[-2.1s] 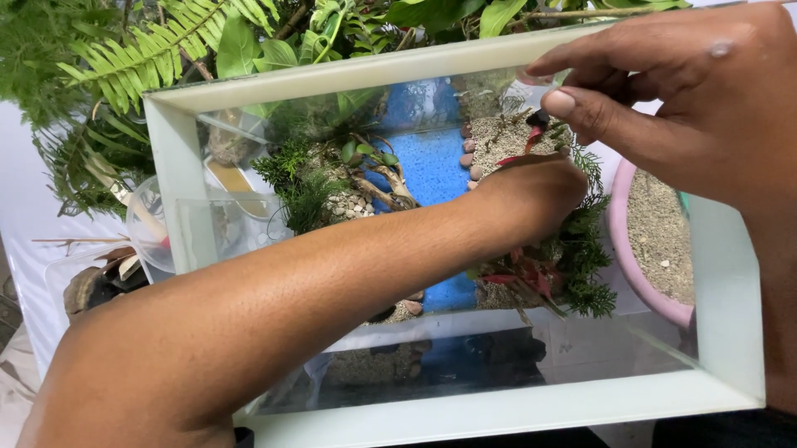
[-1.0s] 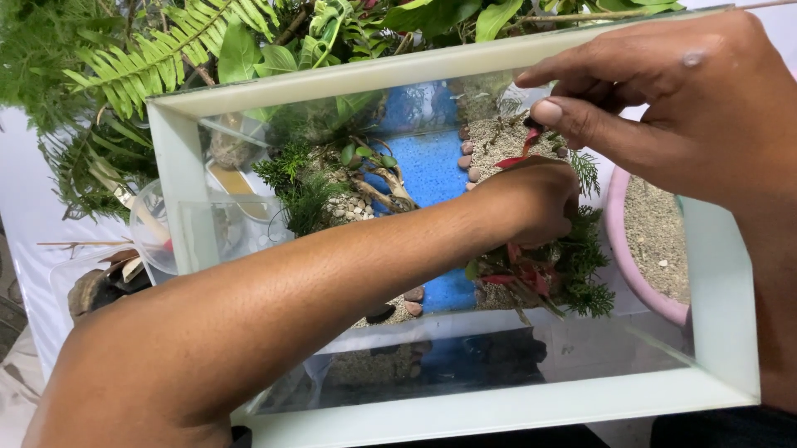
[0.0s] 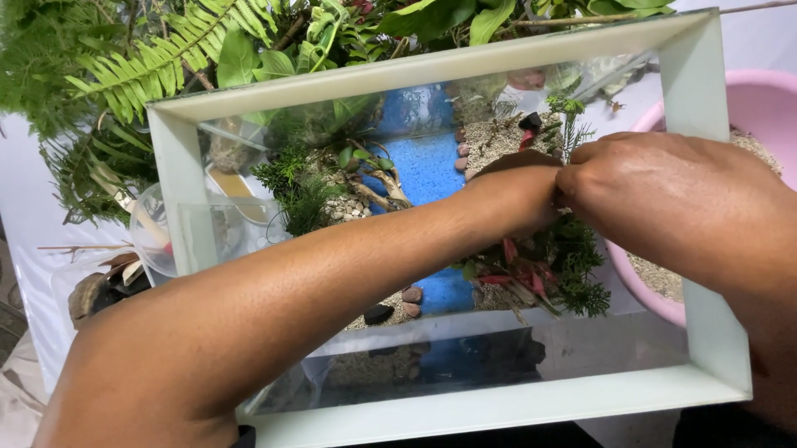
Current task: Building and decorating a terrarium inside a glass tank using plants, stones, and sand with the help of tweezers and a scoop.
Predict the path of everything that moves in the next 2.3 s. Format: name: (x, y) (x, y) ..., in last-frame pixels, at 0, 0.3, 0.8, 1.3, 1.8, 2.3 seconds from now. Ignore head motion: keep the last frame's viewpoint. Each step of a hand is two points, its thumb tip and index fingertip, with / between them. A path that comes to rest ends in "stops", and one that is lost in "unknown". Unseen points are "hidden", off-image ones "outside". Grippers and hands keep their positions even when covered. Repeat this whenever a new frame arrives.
right hand: (634, 187)/(636, 202) (644, 184)/(656, 198) (643, 189)/(657, 198) (600, 193)/(619, 221) (585, 187)/(613, 214) (591, 187)/(607, 206)

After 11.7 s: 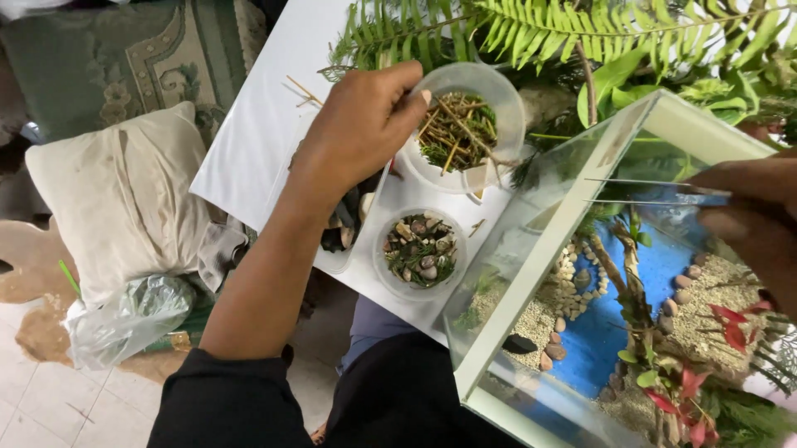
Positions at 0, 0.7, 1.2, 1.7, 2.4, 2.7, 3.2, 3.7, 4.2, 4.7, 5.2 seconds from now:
clear plastic cup of twigs: (462, 128) (600, 188) (659, 235) (673, 242) (668, 244) (667, 255) (666, 257) (661, 256) (650, 252) (593, 215) (454, 149)
metal tweezers: (673, 193) (706, 199) hidden hidden (781, 222) (787, 222) (796, 224) outside outside outside outside
left hand: (427, 96)/(422, 117) (537, 136)/(514, 153) (602, 183)/(573, 196) (619, 180)/(584, 204) (615, 178)/(576, 197) (629, 195)/(591, 207) (622, 192)/(588, 205) (615, 183)/(573, 204) (607, 179)/(572, 202) (553, 145)/(519, 186) (425, 120)/(416, 125)
right hand: (706, 206)/(684, 180) (723, 248)/(705, 170) (715, 290)/(704, 217) (750, 267)/(748, 230) outside (785, 253)/(751, 207) (782, 253)/(769, 214) outside outside outside outside

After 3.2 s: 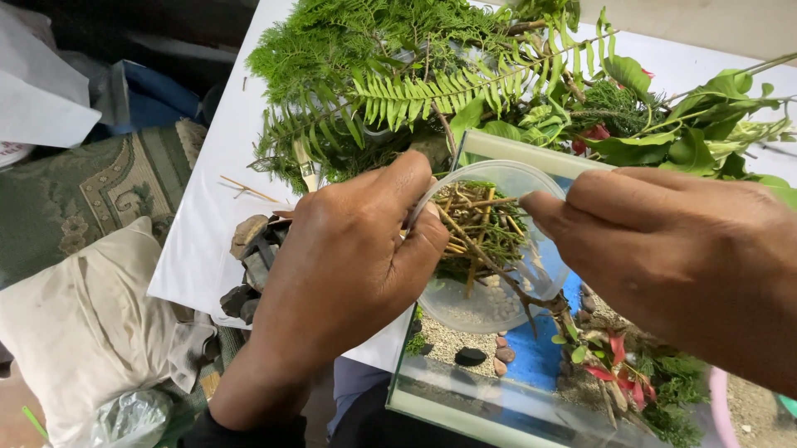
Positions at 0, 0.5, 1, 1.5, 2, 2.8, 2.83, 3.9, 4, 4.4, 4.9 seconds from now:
clear plastic cup of twigs: (489, 245) (492, 246) (485, 245) (445, 230) (369, 204) (374, 217) stops
metal tweezers: (557, 200) (564, 200) (572, 188) (566, 191) (665, 204) (643, 227) (643, 227) (681, 181) (673, 208) (747, 252) (713, 295)
small brown twig: hidden hidden hidden hidden (583, 216) (569, 239) (568, 239) (463, 194) (491, 207) (593, 255) (635, 273)
left hand: (425, 208)/(405, 223) (424, 204)/(399, 225) (417, 202)/(401, 223) (384, 188)/(368, 221) (331, 187)/(323, 193) (406, 192)/(399, 179) (426, 207)/(421, 191) (462, 216)/(460, 202) (480, 228)/(477, 218) (578, 258)/(559, 257) (587, 263)/(575, 270)
right hand: (561, 222)/(543, 198) (594, 214)/(565, 178) (605, 194)/(572, 163) (600, 185)/(568, 158) (712, 207)/(679, 171) (687, 236)/(650, 200) (686, 237)/(648, 201) (726, 206)/(703, 160) (706, 228)/(696, 184) (771, 282)/(758, 244) (740, 334)/(730, 280)

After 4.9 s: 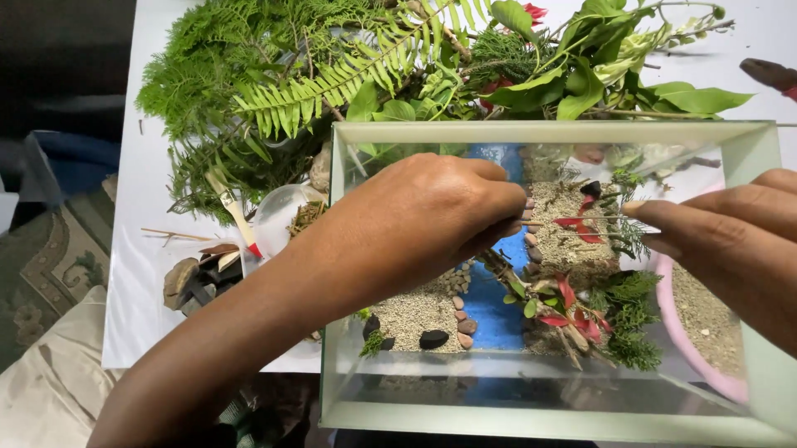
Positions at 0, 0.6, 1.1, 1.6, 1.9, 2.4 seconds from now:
metal tweezers: (623, 220) (609, 231) (610, 231) (612, 233) (619, 233) (618, 234)
small brown twig: (533, 223) (543, 230) (541, 228) (545, 231) stops
left hand: (489, 224)/(477, 235) (494, 231)/(489, 238) (489, 230)/(491, 236) (500, 226)/(492, 238) (500, 223)/(490, 239) (516, 221)/(497, 236)
right hand: (657, 252)/(631, 202) (652, 257)/(617, 219) (636, 263)/(613, 217) (647, 265)/(623, 222) (652, 263)/(631, 217) (650, 261)/(629, 220)

